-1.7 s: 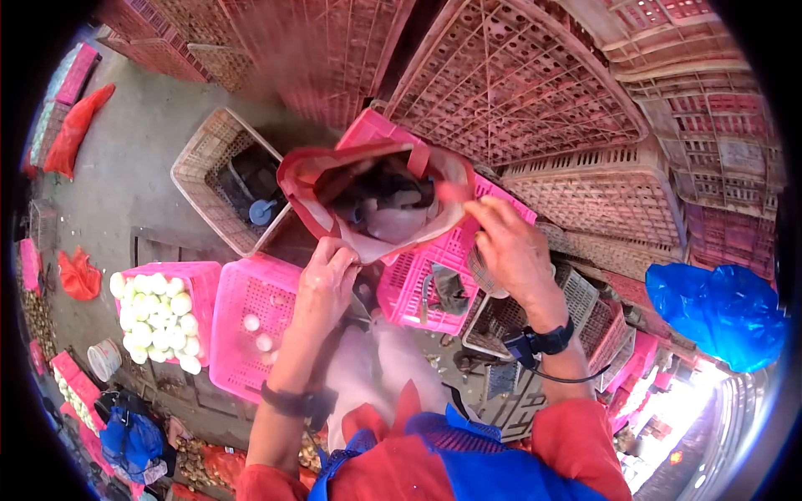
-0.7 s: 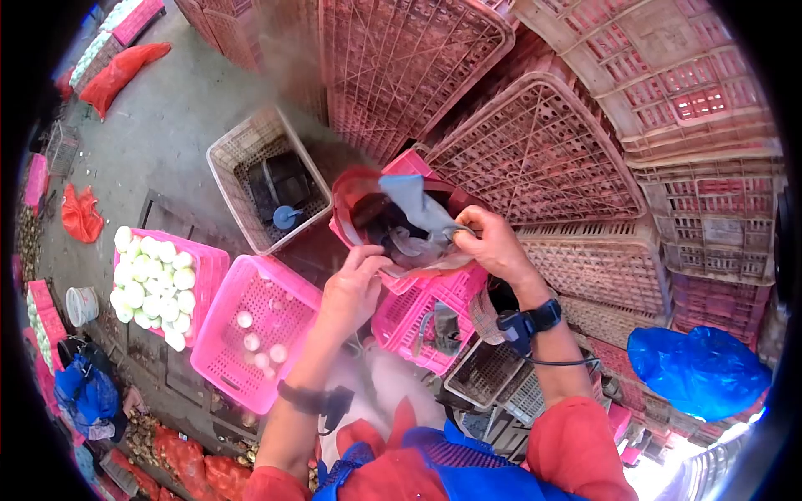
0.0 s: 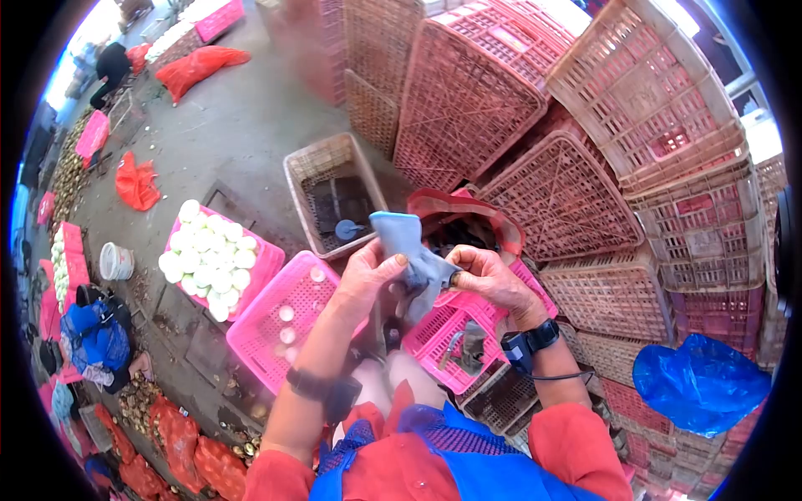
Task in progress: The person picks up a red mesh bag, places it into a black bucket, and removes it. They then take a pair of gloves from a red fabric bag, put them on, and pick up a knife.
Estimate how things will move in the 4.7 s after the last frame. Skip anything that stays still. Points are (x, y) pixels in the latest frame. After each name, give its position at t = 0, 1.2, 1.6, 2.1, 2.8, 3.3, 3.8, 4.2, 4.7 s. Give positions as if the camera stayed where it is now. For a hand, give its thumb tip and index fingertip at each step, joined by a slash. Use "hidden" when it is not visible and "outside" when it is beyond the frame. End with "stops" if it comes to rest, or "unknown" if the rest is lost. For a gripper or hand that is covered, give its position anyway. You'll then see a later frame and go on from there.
grey work glove with blue cuff: (416, 261) (292, 252) (298, 300) (320, 300) (353, 300) (307, 309) (274, 307) (259, 329) (260, 346)
left hand: (400, 252)/(406, 235) (319, 304)/(302, 296) (278, 312)/(271, 310) (321, 302)/(321, 303) (366, 328)/(365, 326) (335, 320)/(329, 316) (321, 336)/(313, 330) (304, 343)/(298, 339) (311, 353)/(305, 348)
right hand: (451, 272)/(447, 263) (310, 292)/(307, 284) (336, 273)/(328, 267) (339, 315)/(332, 302) (358, 306)/(343, 299) (322, 301)/(313, 302) (271, 310)/(260, 307) (267, 325)/(254, 323) (264, 365)/(248, 359)

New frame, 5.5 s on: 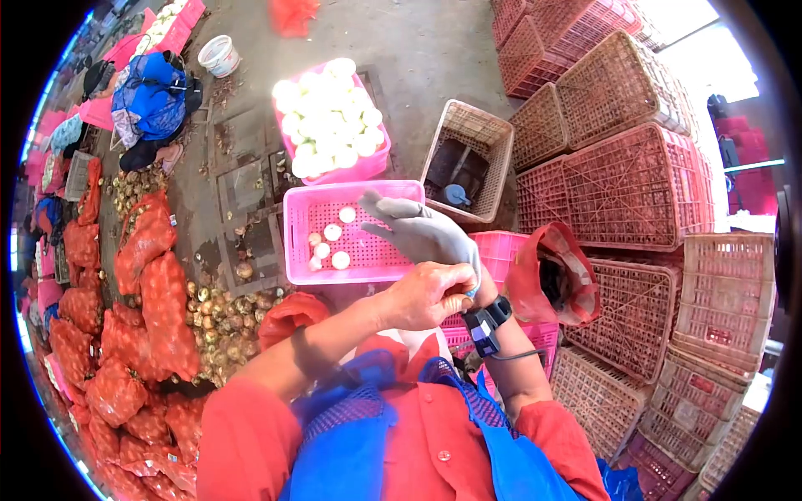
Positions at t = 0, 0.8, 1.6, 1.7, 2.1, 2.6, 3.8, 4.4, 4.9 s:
grey work glove with blue cuff: (429, 234) (455, 232) (444, 255) (444, 257) (430, 283) (447, 281) (450, 290) (508, 290) (539, 302)
left hand: (470, 301)/(467, 287) (488, 302)/(488, 295) (409, 244)/(402, 221) (407, 243)/(405, 226) (414, 305)/(423, 301) (420, 272)/(426, 226) (423, 303)/(426, 291) (454, 275)/(460, 249) (494, 310)/(490, 302)
right hand: (427, 230)/(396, 213) (454, 212)/(426, 194) (425, 233)/(405, 202) (426, 241)/(407, 202) (415, 257)/(390, 233) (415, 274)/(404, 242) (429, 264)/(416, 235) (540, 263)/(515, 230) (554, 280)/(531, 250)

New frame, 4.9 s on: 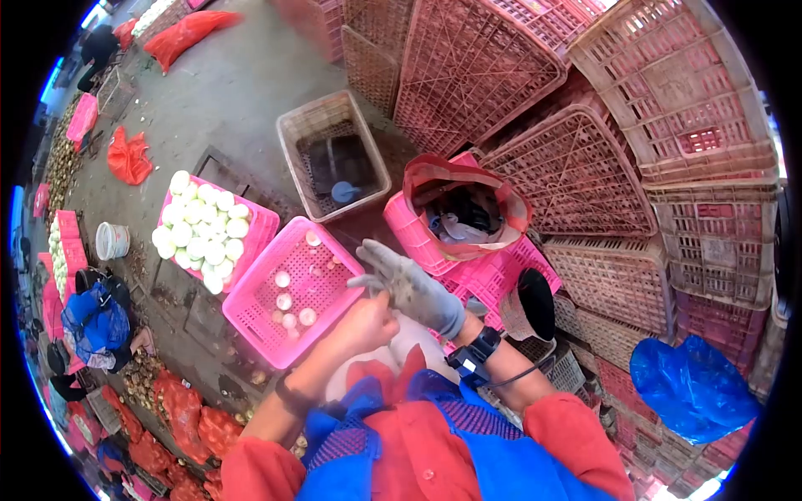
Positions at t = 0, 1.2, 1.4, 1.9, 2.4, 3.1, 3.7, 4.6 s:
grey work glove with blue cuff: (411, 289) (345, 265) (338, 266) (365, 264) (427, 264) (455, 288) (552, 294) (537, 308)
left hand: (391, 314)/(382, 309) (345, 324)/(343, 317) (341, 324)/(340, 317) (387, 317)/(385, 318) (398, 268)/(398, 278) (427, 298)/(425, 299) (434, 215)/(434, 212) (448, 204)/(446, 199)
right hand: (404, 259)/(368, 241) (310, 248)/(330, 208) (311, 244)/(312, 227) (319, 254)/(333, 215) (384, 246)/(414, 201) (438, 275)/(430, 247) (552, 266)/(528, 286) (541, 285)/(517, 275)

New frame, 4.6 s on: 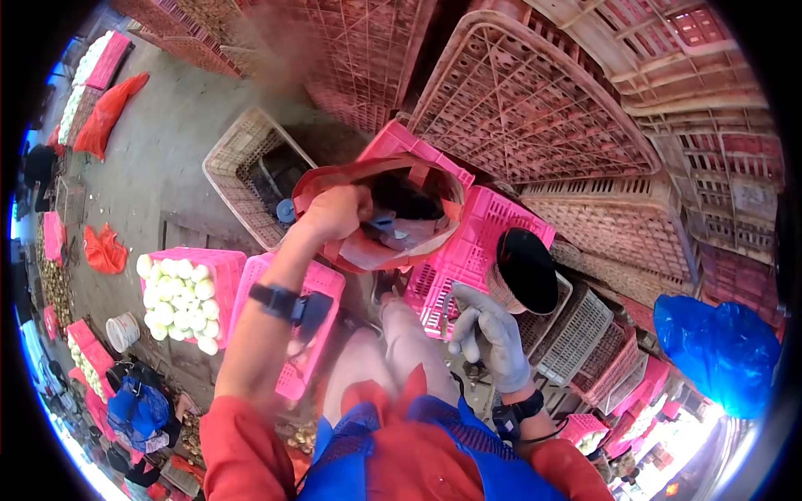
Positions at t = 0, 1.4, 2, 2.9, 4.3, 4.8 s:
red fabric bag: (380, 213) (380, 213) (380, 213) (223, 218) (254, 192) (254, 192)
grey work glove with blue cuff: (491, 337) (386, 362) (451, 289) (256, 164) (404, 394) (458, 425)
grey work glove with blue cuff: (382, 225) (300, 309) (232, 361) (236, 358) hidden hidden
left hand: (359, 214)/(357, 207) (240, 322)/(265, 300) (227, 371)/(226, 334) (227, 357)/(224, 345) (414, 470)/(406, 463) (455, 469)/(446, 461)
right hand: (487, 311)/(462, 290) (335, 320)/(331, 304) (404, 248)/(460, 189) (224, 143)/(217, 153) (412, 406)/(402, 394) (459, 438)/(450, 426)

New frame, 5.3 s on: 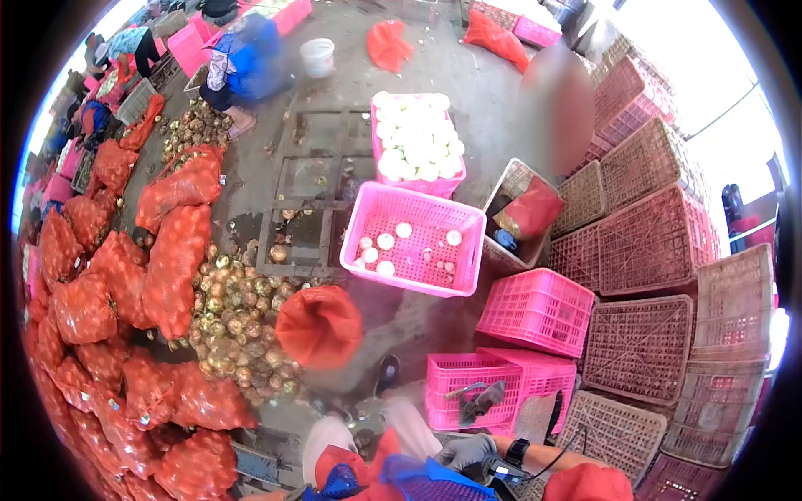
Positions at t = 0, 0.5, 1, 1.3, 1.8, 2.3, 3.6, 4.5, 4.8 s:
grey work glove with blue cuff: (466, 453) (403, 446) (327, 426) (351, 462) (350, 466) (298, 402) (336, 445) (342, 406) (337, 406)
grey work glove with blue cuff: hidden hidden (222, 380) (243, 374) (248, 351) (260, 340) (292, 434) (332, 408) (324, 404)
left hand: (305, 491)/(304, 478) outside (220, 374)/(228, 373) (234, 366)/(243, 360) (240, 346)/(248, 340) (262, 348)/(255, 325) (278, 439)/(275, 420) (324, 407)/(325, 401) (319, 396)/(321, 393)
right hand: (442, 475)/(440, 476) (387, 457)/(383, 458) (319, 435)/(320, 432) (344, 467)/(346, 463) (344, 461)/(344, 461) (294, 405)/(292, 402) (315, 442)/(312, 432) (323, 405)/(327, 399) (318, 399)/(319, 396)

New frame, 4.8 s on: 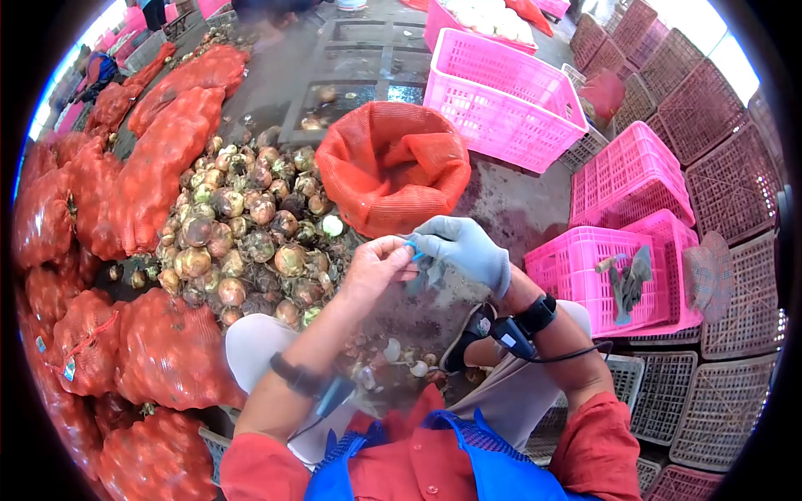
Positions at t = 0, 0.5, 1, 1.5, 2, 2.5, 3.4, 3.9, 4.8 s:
grey work glove with blue cuff: (466, 252) (466, 253) (474, 253) (465, 258) (453, 271) (456, 268) (417, 285) (400, 305) (404, 298)
grey work glove with blue cuff: (424, 267) (416, 267) (413, 251) (423, 266) (414, 288) (398, 255) (381, 259) (351, 222) (349, 217)
left hand: (412, 246)/(413, 247) (404, 244)/(412, 246) (391, 235)/(392, 240) (412, 258)/(410, 242) (404, 280)/(406, 272) (379, 244)/(385, 235) (403, 248)/(419, 239) (381, 199)/(377, 160) (398, 200)/(406, 155)
right hand: (420, 236)/(414, 243) (420, 241)/(427, 239) (437, 244)/(441, 242) (427, 244)/(431, 250) (419, 250)/(417, 259) (409, 257)/(416, 254) (370, 263)/(372, 276) (352, 305)/(361, 313) (353, 292)/(356, 300)

